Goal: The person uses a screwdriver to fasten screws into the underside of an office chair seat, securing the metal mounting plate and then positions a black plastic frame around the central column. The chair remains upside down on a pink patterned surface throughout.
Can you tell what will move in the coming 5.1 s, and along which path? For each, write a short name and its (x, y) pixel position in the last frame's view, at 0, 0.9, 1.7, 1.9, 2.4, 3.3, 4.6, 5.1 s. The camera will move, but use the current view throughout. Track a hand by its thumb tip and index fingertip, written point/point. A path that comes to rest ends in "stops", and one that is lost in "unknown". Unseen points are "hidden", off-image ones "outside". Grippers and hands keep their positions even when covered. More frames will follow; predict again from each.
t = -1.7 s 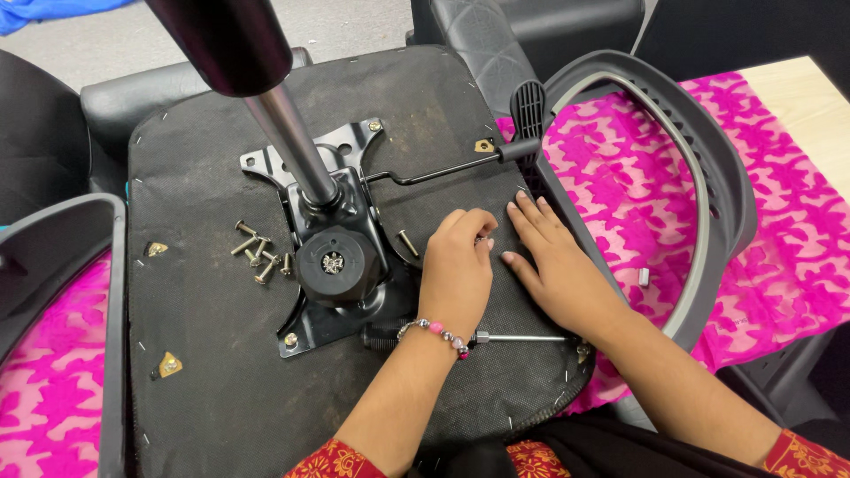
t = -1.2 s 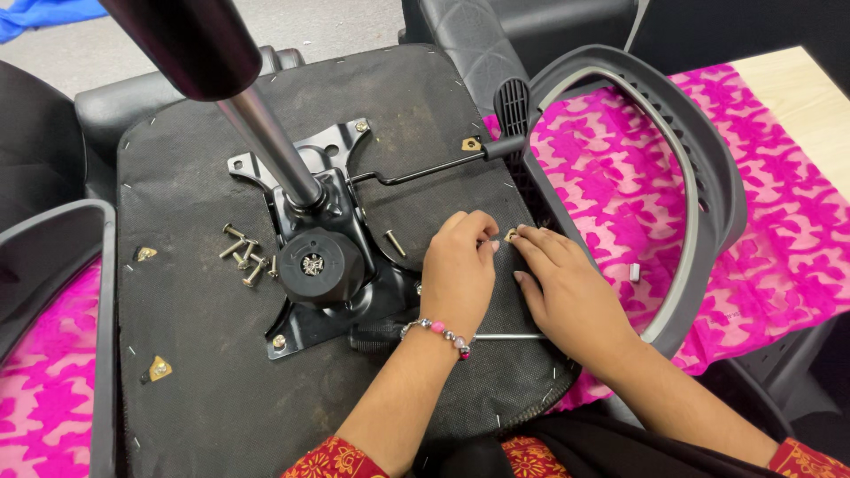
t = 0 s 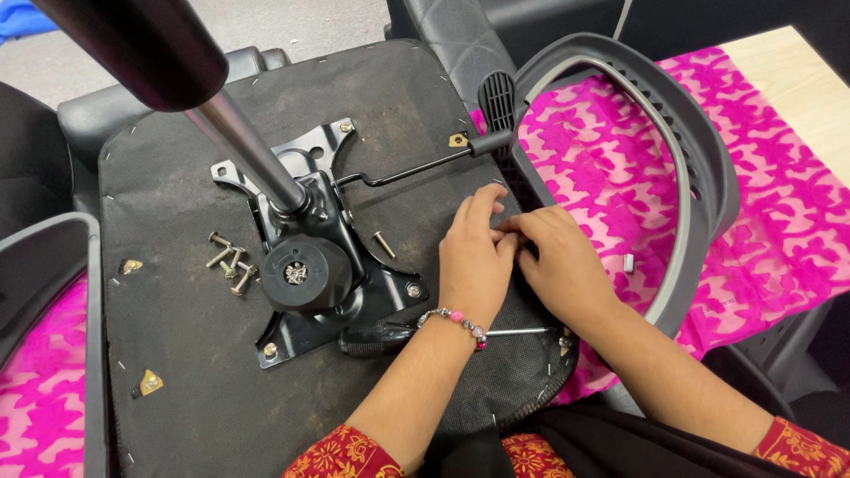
black-handled screwdriver: (422, 336) (422, 336) (422, 336) (422, 336) (422, 336) (422, 336) (580, 272) (586, 177)
left hand: (516, 233)/(503, 192) (498, 238)/(502, 229) (495, 234)/(496, 222) (491, 227)/(493, 216) (490, 235)/(498, 214) (508, 215)/(500, 221) (509, 239)/(507, 226) (518, 234)/(507, 224)
right hand: (519, 250)/(507, 229) (516, 244)/(517, 233) (508, 233)/(511, 220) (510, 238)/(511, 225) (510, 233)/(516, 225) (515, 265)/(537, 252) (608, 269)/(638, 285) (560, 235)/(541, 231)

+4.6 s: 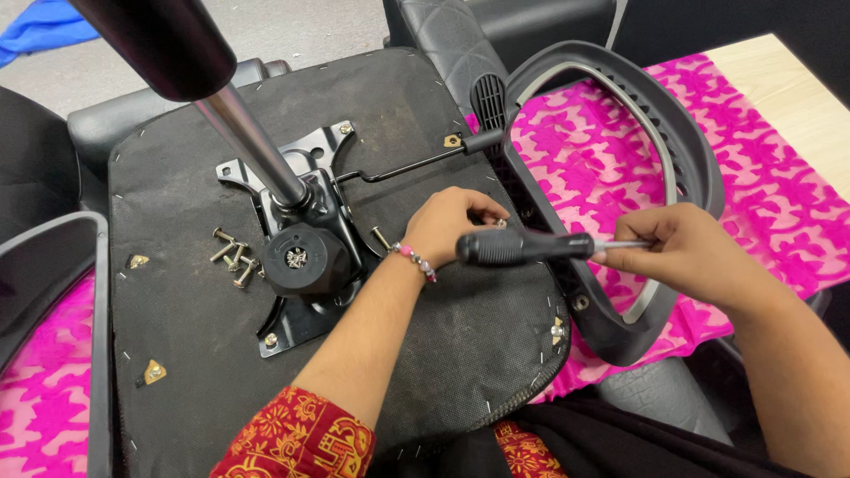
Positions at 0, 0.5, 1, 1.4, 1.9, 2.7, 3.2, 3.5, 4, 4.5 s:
black-handled screwdriver: (564, 247) (564, 153) (589, 145) (554, 153) (540, 152) (535, 155) (535, 151) (545, 148) stops
left hand: (503, 233)/(502, 221) (512, 227)/(501, 218) (507, 226)/(504, 217) (501, 226)/(501, 217) (509, 229)/(501, 218) (514, 227)/(499, 217) (500, 219)/(504, 217) stops
right hand: (597, 257)/(626, 272) (550, 222)/(532, 219) (528, 197)/(522, 192) (517, 206)/(514, 196) (507, 203)/(519, 191) (503, 205)/(515, 191) (509, 201)/(506, 190) (511, 195)/(515, 185) (515, 197)/(503, 184) (505, 193)/(516, 187)

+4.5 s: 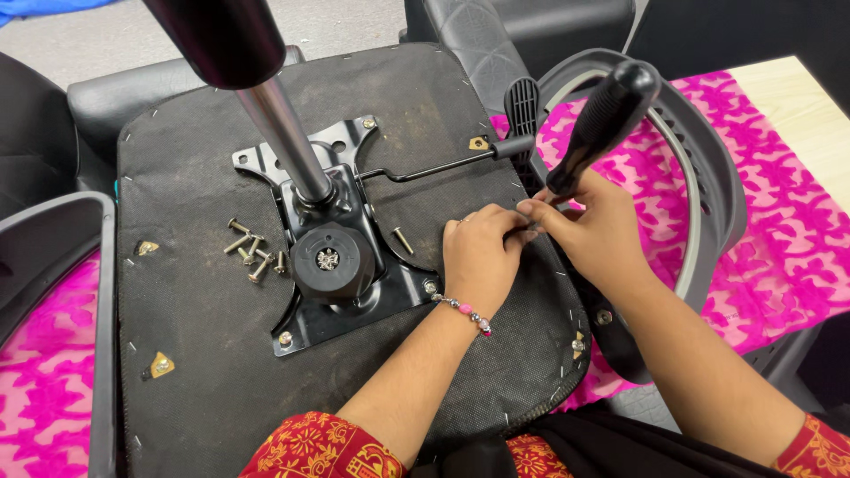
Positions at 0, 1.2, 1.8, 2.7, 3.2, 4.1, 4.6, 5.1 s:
black-handled screwdriver: (578, 159) (577, 171) (580, 164) (567, 167) (565, 172) (556, 175) (551, 171) (550, 170)

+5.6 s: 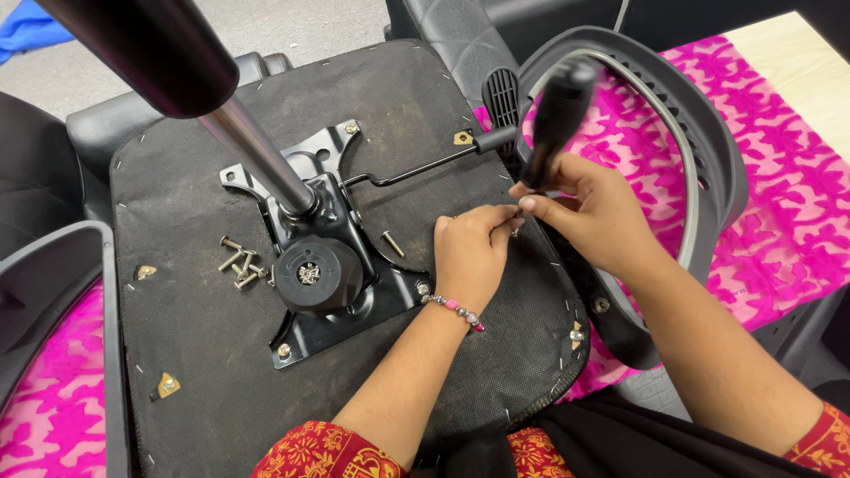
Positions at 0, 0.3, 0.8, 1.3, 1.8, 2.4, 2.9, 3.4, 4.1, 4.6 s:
black-handled screwdriver: (543, 154) (563, 164) (530, 158) (531, 154) (552, 154) (539, 165) (527, 157) (522, 166) (521, 155) (566, 129)
right hand: (530, 206)/(529, 186) (519, 204)/(543, 191) (520, 200)/(533, 183) (513, 196)/(519, 194) (537, 184)/(519, 129) (504, 186)/(525, 170) (497, 202)/(497, 193) (472, 185)/(518, 200) (470, 200)/(438, 174) (511, 135)/(500, 149)

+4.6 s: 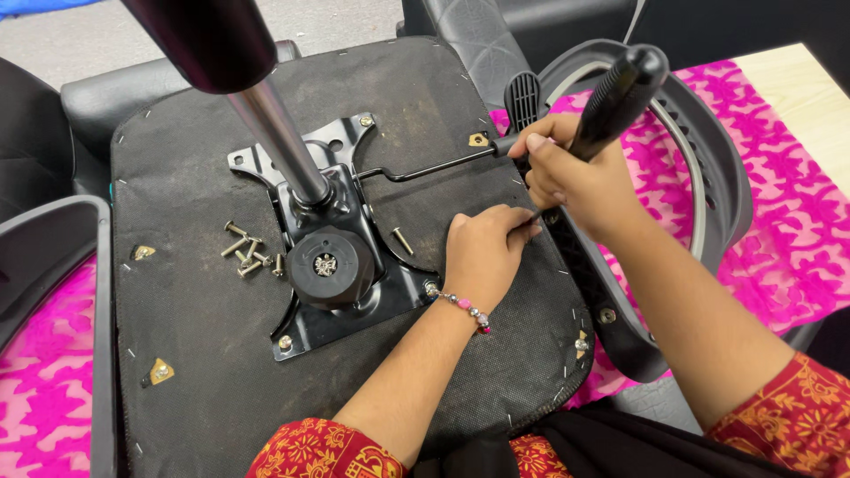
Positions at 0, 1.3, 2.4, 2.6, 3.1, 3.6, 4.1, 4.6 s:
black-handled screwdriver: (590, 141) (522, 193) (535, 186) (567, 176) (560, 165) stops
left hand: (536, 224)/(531, 221) (532, 230)/(526, 216) (523, 236)/(517, 238) (527, 240)/(527, 226) (531, 227)/(524, 226) (526, 228)/(526, 231) (532, 230)/(532, 226) (531, 230)/(530, 223)
right hand: (534, 142)/(521, 156) (495, 250)/(463, 244) (499, 179)/(493, 175) (515, 169)/(512, 181) (529, 209)/(513, 192) (502, 231)/(489, 236) (504, 200)/(486, 197) (507, 175)/(494, 172)

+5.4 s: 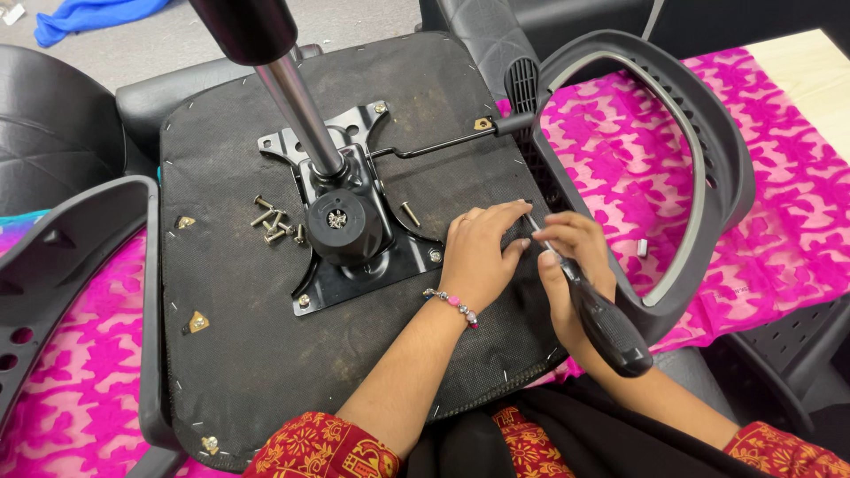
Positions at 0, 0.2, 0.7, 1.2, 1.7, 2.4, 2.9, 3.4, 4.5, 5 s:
black-handled screwdriver: (582, 289) (589, 285) (597, 304) (565, 307) (542, 312) (548, 308) (550, 303) (569, 288) (472, 276) (472, 276)
silver screw: hidden hidden hidden hidden hidden hidden (277, 217) (284, 251) (467, 172) (474, 152)
left hand: (526, 243)/(529, 206) (521, 253)/(522, 218) (402, 269)/(407, 260) (295, 268)/(266, 243) (269, 218)/(259, 207) (276, 213)/(264, 210) (278, 217)/(267, 220) (296, 244)/(283, 252) (471, 175)/(465, 167) (476, 163)/(472, 157)
right hand: (544, 254)/(545, 234) (565, 256)/(563, 224) (568, 262)/(545, 252) (516, 274)/(519, 268) (497, 291)/(506, 275) (503, 289)/(513, 276) (507, 283)/(513, 274) (523, 267)/(517, 252) (500, 235)/(490, 210) (480, 157)/(473, 128)

